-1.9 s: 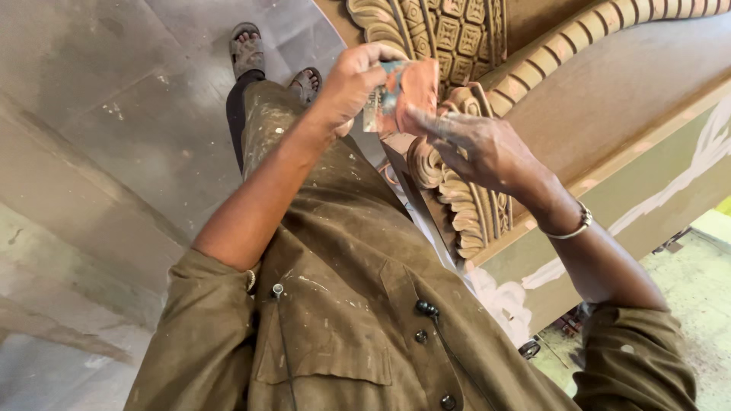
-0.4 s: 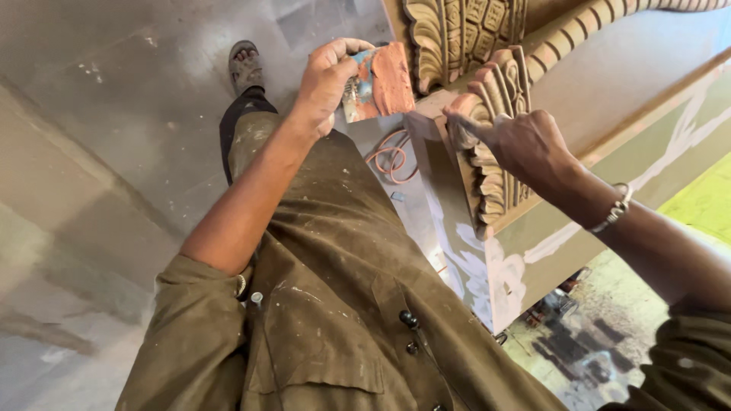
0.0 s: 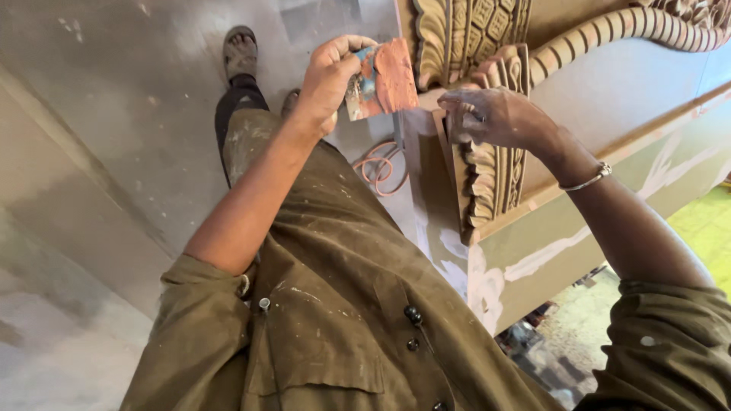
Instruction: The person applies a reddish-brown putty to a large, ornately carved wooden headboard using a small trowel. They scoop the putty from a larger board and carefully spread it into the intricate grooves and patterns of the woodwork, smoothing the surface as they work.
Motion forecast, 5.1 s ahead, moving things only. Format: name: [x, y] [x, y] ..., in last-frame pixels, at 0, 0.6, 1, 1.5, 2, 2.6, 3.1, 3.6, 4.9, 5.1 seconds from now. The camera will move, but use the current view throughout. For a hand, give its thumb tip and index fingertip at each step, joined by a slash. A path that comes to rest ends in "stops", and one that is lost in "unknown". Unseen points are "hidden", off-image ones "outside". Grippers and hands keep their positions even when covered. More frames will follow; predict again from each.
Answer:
small metal putty scraper: [380, 80] [381, 141] [367, 177] [382, 195] [388, 217] [404, 206] [469, 271] [496, 261] [397, 324] [411, 315]
left hand: [359, 62]/[375, 50] [360, 133]/[372, 119] [346, 171]/[355, 157] [362, 188]/[372, 175] [369, 212]/[379, 200] [385, 198]/[395, 188] [462, 257]/[479, 249] [490, 246]/[505, 240] [383, 320]/[393, 312] [396, 311]/[406, 302]
right hand: [461, 125]/[440, 98] [452, 156]/[433, 126] [443, 179]/[420, 152] [462, 225]/[429, 206] [465, 238]/[439, 218] [480, 281]/[459, 265] [492, 295]/[493, 259] [528, 306]/[523, 290] [474, 346]/[465, 330] [468, 328]/[470, 305]

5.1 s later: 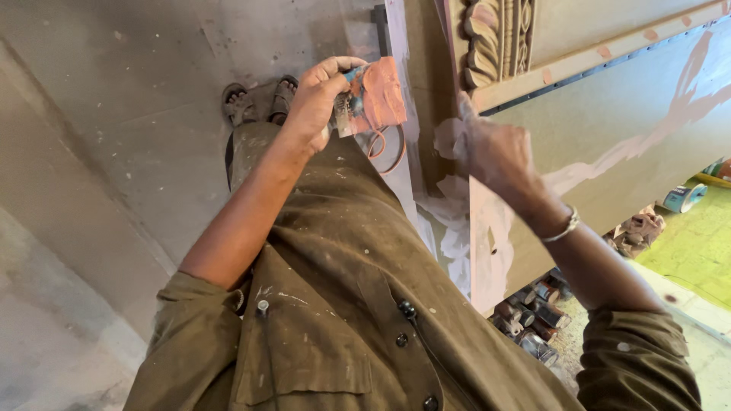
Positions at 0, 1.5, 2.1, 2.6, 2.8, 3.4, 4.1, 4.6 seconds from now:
small metal putty scraper: [371, 97] outside outside outside outside outside outside outside
left hand: [347, 83]/[362, 68] outside outside outside outside outside outside outside
right hand: [466, 135]/[466, 94] outside unknown

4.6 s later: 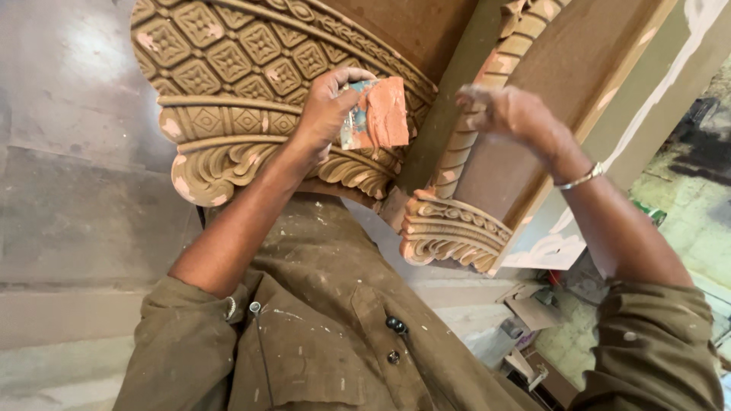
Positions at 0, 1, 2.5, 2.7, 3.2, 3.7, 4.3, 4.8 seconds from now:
small metal putty scraper: [376, 114] [374, 130] [396, 145] [394, 148] [367, 204] [198, 219] [277, 33] outside
left hand: [363, 89]/[371, 85] [363, 106]/[371, 99] [388, 127]/[396, 115] [385, 127]/[396, 120] [356, 187]/[377, 174] [177, 186]/[216, 175] outside outside
right hand: [479, 116]/[463, 93] [451, 186]/[432, 158] [456, 195]/[438, 162] [453, 213]/[450, 207] [405, 233]/[407, 189] [257, 294]/[256, 255] [274, 158]/[302, 108] [470, 48]/[477, 47]

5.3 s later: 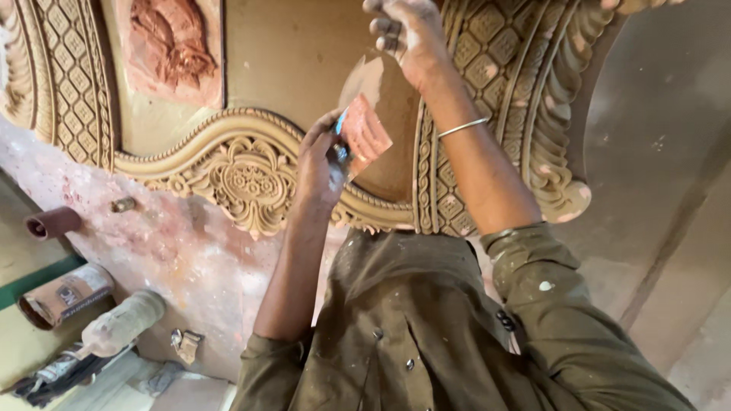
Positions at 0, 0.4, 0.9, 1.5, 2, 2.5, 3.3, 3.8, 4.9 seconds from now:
small metal putty scraper: [361, 137] [362, 128] [366, 127] [367, 135] [371, 143] [373, 146] [411, 132] [373, 122] [314, 160]
left hand: [334, 136]/[341, 113] [336, 126]/[340, 108] [341, 124]/[345, 105] [342, 131]/[347, 112] [346, 137]/[352, 121] [347, 142]/[352, 124] [389, 124]/[404, 101] [343, 112]/[359, 98] [297, 156]/[310, 136]
right hand: [390, 3]/[381, 4] [402, 26]/outside [409, 10]/outside [404, 10]/[396, 3] [410, 14]/[410, 29] [412, 20]/[409, 41] [477, 126]/[441, 101] [397, 96]/[385, 62] [368, 166]/[324, 136]

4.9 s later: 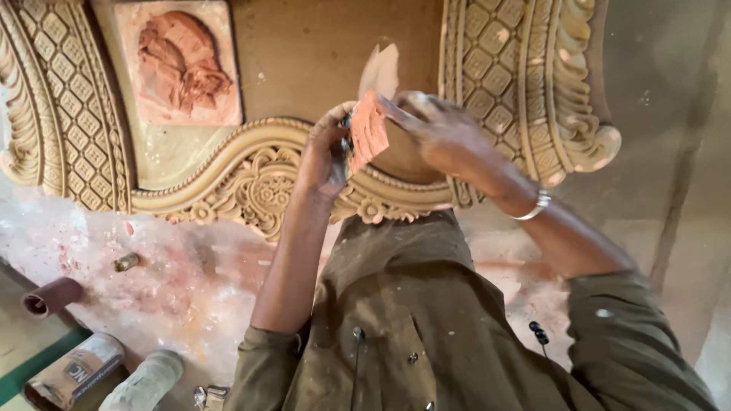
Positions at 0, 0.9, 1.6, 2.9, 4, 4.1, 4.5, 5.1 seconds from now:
small metal putty scraper: [365, 134] [323, 113] [305, 90] [293, 103] [321, 103] [308, 101] [310, 120] [321, 118]
left hand: [347, 133]/[359, 108] [296, 113]/[302, 96] [280, 88]/[288, 68] [271, 104]/[278, 81] [310, 75]/[319, 74] [288, 83]/[302, 75] [289, 109]/[297, 96] [296, 109]/[301, 90]
right hand: [421, 128]/[376, 102] [395, 59]/[405, 24] outside outside [370, 131]/[354, 107] [384, 68]/[392, 29] outside [355, 72]/[345, 46]

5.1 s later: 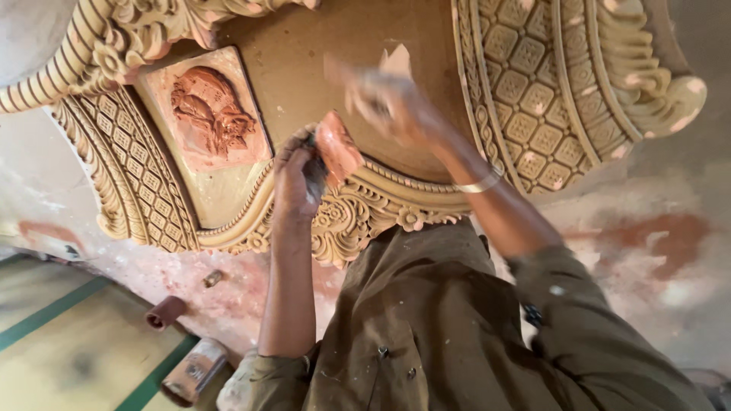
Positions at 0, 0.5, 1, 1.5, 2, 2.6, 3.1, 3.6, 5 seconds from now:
small metal putty scraper: [335, 151] [337, 137] [288, 183] [303, 183] [346, 154] [335, 102] [309, 6] outside outside
carved hinged headboard door panel: [234, 9] [234, 9] [234, 9] [234, 9] [234, 9] [234, 9] [234, 9] outside hidden
left hand: [308, 148]/[308, 128] [313, 140]/[315, 120] [271, 171]/[272, 155] [282, 168]/[290, 156] [327, 145]/[330, 123] [311, 95]/[311, 78] [281, 12]/[283, 17] [293, 16]/[296, 7] outside
right hand: [353, 109]/[336, 88] [379, 170]/[340, 165] [326, 188]/[293, 165] [318, 166]/[302, 147] [385, 138]/[333, 125] [381, 126]/[341, 115] [386, 78]/[381, 48] [400, 77]/[397, 49] outside

